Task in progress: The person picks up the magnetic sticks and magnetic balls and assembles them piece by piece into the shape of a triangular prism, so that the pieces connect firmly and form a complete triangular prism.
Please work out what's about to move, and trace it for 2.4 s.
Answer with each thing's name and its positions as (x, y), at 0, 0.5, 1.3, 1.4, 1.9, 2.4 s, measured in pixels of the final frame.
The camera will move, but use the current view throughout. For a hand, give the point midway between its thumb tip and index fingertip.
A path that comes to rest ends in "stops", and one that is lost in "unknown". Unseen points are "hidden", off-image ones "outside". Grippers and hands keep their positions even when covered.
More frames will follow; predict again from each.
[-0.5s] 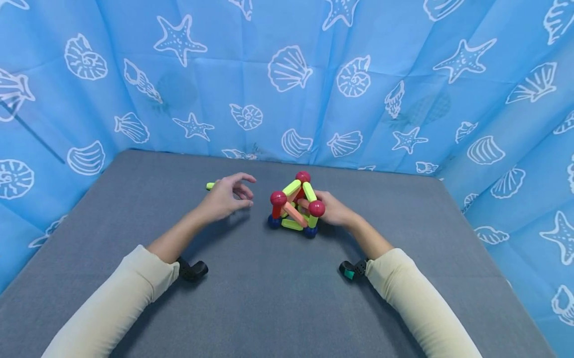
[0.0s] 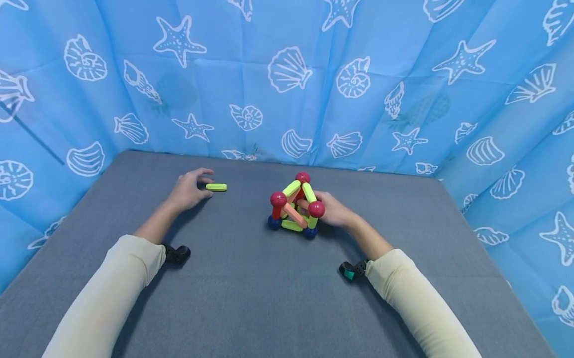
lime green magnetic stick: (216, 187) (236, 175) (296, 203) stops
left hand: (218, 183) (236, 171) (299, 195) (301, 196) stops

